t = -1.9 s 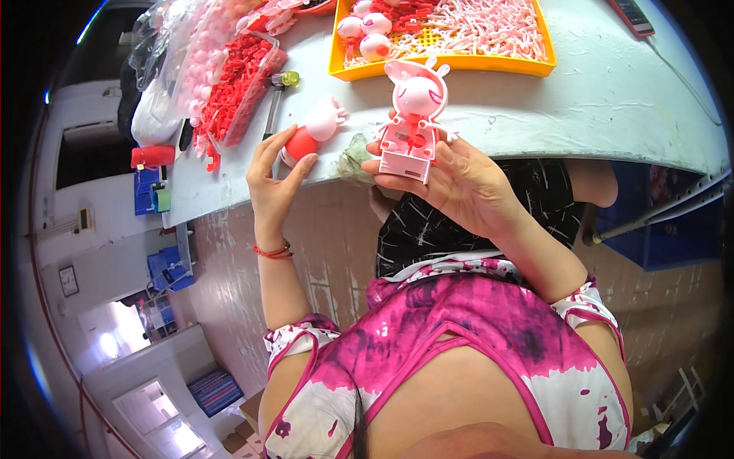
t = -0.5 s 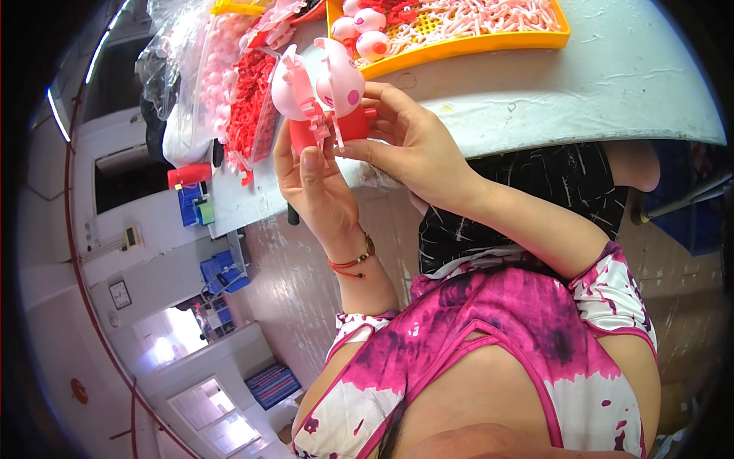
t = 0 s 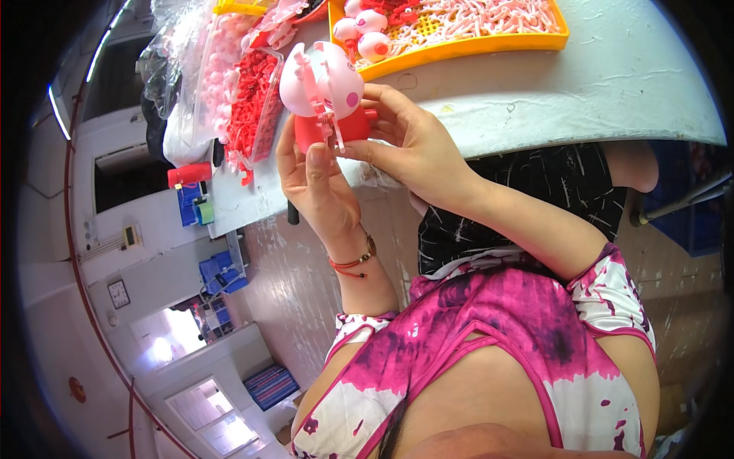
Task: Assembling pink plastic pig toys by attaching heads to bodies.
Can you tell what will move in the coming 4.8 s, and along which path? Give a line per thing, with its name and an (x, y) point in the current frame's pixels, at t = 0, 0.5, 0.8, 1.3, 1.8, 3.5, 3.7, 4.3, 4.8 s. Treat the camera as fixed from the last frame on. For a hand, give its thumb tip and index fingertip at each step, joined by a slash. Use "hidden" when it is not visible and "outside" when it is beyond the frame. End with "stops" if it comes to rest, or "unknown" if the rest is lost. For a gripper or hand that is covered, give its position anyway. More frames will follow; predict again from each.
pig toy front half with face and arms: (345, 104) (348, 101) (348, 102) (349, 100) (347, 96) (479, 278) (480, 287) (474, 264) (478, 242)
pink and red pig toy back shell: (304, 111) (303, 109) (301, 109) (309, 107) (311, 102) (475, 292) (476, 300) (472, 282) (471, 279)
left hand: (312, 146)/(290, 115) (310, 145)/(291, 114) (305, 146)/(296, 113) (312, 140)/(302, 110) (313, 144)/(299, 117) (475, 298)/(471, 263) (475, 307)/(468, 270) (469, 286)/(467, 258) (456, 235)/(456, 212)
right hand: (345, 150)/(343, 96) (345, 148)/(343, 94) (346, 146)/(344, 94) (345, 147)/(345, 95) (348, 142)/(345, 95) (487, 291)/(480, 259) (486, 299)/(480, 270) (480, 274)/(475, 227) (475, 258)/(471, 238)

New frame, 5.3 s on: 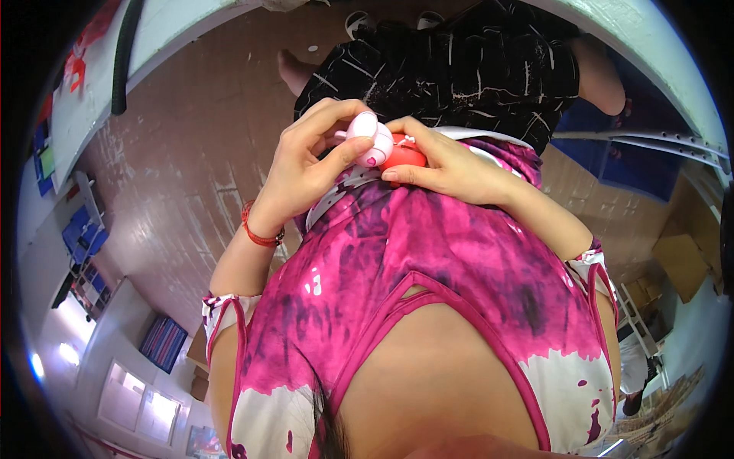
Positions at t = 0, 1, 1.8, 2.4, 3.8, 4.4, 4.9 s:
pig toy front half with face and arms: (384, 145) (391, 160) (391, 147) (391, 161) (390, 155) (390, 148) (390, 96)
pink and red pig toy back shell: (390, 163) (393, 178) (384, 177) (391, 178) (393, 172) (389, 167) hidden
left hand: (367, 145)/(372, 118) (382, 187)/(389, 149) (383, 181)/(389, 148) (385, 189)/(390, 149) (364, 148)/(374, 130) (366, 155)/(374, 126) (387, 66)/(389, 43)
right hand: (387, 175)/(386, 140) (404, 190)/(397, 147) (392, 176)/(391, 163) (411, 187)/(399, 145) (410, 168)/(404, 133) (412, 174)/(406, 120) (397, 144)/(399, 84)

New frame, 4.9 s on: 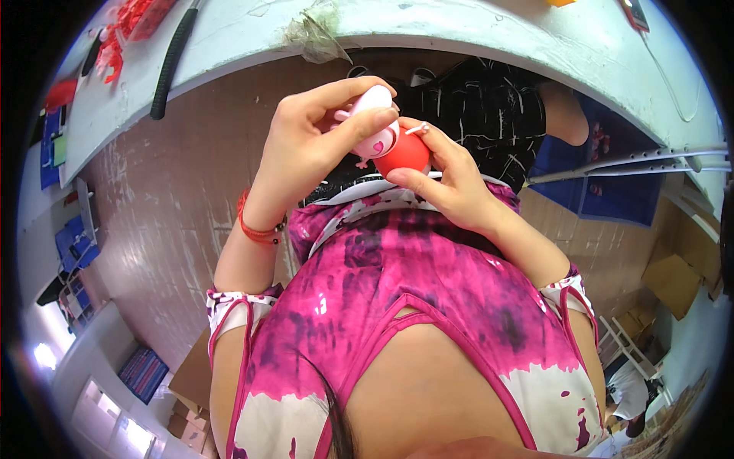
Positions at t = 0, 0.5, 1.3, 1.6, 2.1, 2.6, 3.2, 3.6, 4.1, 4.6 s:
pig toy front half with face and arms: (388, 138) (388, 156) (399, 132) (386, 135) (396, 138) (389, 138) (390, 130) stops
left hand: (387, 112)/(389, 95) (393, 118)/(397, 114) (407, 173)/(384, 131) (396, 166)/(383, 133) (400, 175)/(383, 143) (400, 173)/(385, 138) (395, 161)/(383, 130) (393, 160)/(380, 127) (395, 160)/(381, 129) (400, 161)/(386, 129)
right hand: (392, 178)/(394, 130) (398, 167)/(387, 151) (393, 124)/(393, 114) (400, 125)/(395, 122) (379, 137)/(399, 103) (374, 148)/(388, 115) (431, 135)/(437, 86) (502, 417)/(454, 455) (499, 413)/(442, 442) (510, 414)/(471, 437)

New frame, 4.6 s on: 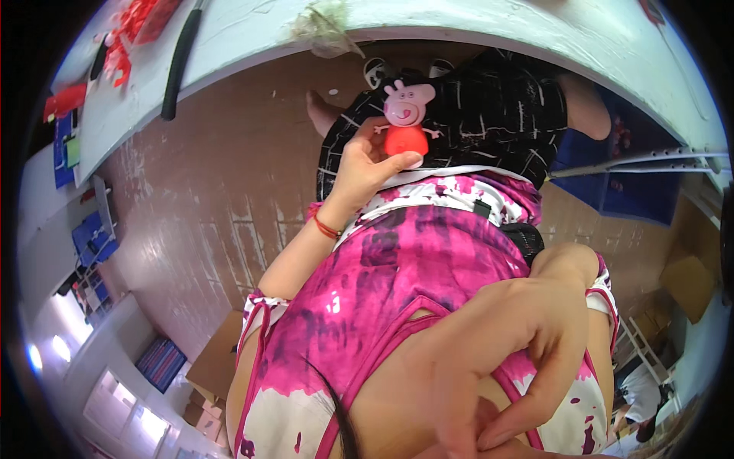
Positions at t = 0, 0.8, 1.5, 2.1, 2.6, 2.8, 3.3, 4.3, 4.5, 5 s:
pig toy front half with face and arms: (405, 125) (400, 124) (415, 123) (409, 126) (435, 121) (428, 58) (429, 36) (440, 54) (435, 57) (426, 36)
pink and red pig toy back shell: hidden hidden hidden hidden (407, 99) (397, 39) (412, 36) (406, 24) (400, 27) outside
left hand: (416, 156)/(402, 123) (416, 157)/(395, 120) (426, 164)/(408, 131) (421, 160)/(406, 128) (413, 153)/(425, 99) (385, 134)/(440, 41) (412, 102)/(418, 43) (385, 85)/(456, 13) (390, 79)/(456, 13) outside
right hand: (514, 429)/(473, 449) (428, 112)/(429, 82) (399, 129)/(404, 103) (394, 136)/(405, 95) (406, 182)/(457, 57) (398, 130)/(414, 21) (426, 76)/(428, 37) (416, 71)/(400, 35) (408, 82)/(393, 47) (423, 85)/(390, 55)

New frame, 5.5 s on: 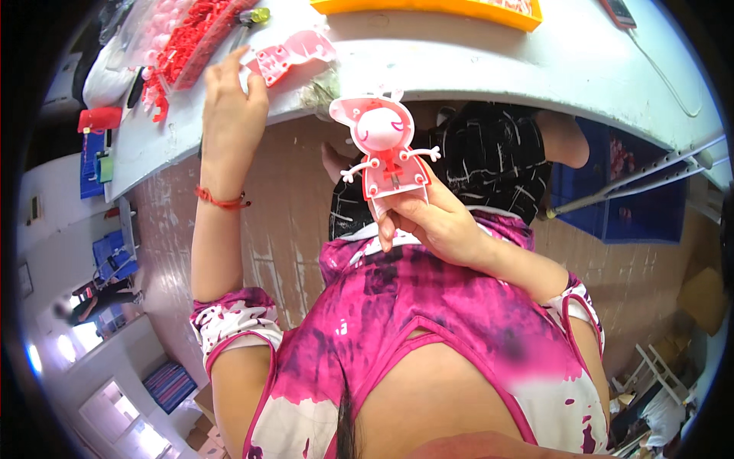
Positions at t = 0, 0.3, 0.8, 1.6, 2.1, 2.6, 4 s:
pig toy front half with face and arms: (389, 153) (386, 148) (378, 155) (375, 158) (392, 142) (381, 156) (388, 155)
left hand: (257, 68)/(256, 50) (352, 164)/(358, 129) (347, 175)/(351, 146) (352, 160)/(348, 139) (373, 197)/(366, 193) (351, 196)/(350, 199) (374, 182)/(372, 167)
right hand: (392, 200)/(374, 166) (389, 193)/(371, 155) (382, 201)/(364, 167) (377, 200)/(360, 169) (382, 180)/(374, 155) (394, 202)/(363, 150) (406, 181)/(363, 149)

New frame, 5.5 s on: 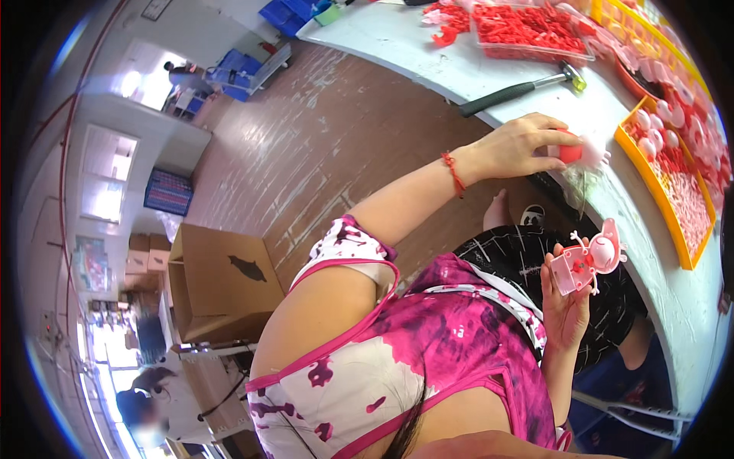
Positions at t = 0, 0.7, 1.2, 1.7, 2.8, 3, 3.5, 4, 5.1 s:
pig toy front half with face and arms: (588, 260) (601, 179) (601, 170) (597, 171) (603, 178) (607, 183) (612, 182) (612, 176) (617, 183)
pink and red pig toy back shell: (577, 150) (571, 118) (566, 108) (572, 120) (592, 152) (596, 157) (595, 151) (602, 149) (610, 158)
left hand: (563, 170)/(580, 144) (558, 146)/(554, 97) (543, 145)/(539, 102) (552, 156)/(548, 105) (569, 177)/(565, 129) (573, 182)/(570, 130) (577, 178)/(566, 122) (581, 174)/(576, 126) (590, 181)/(589, 136)
right hand: (590, 287)/(580, 240) (598, 204)/(592, 166) (586, 197)/(598, 155) (583, 191)/(598, 152) (577, 200)/(603, 172) (582, 203)/(603, 174) (604, 208)/(600, 166) (601, 210)/(601, 166) (607, 215)/(606, 167)

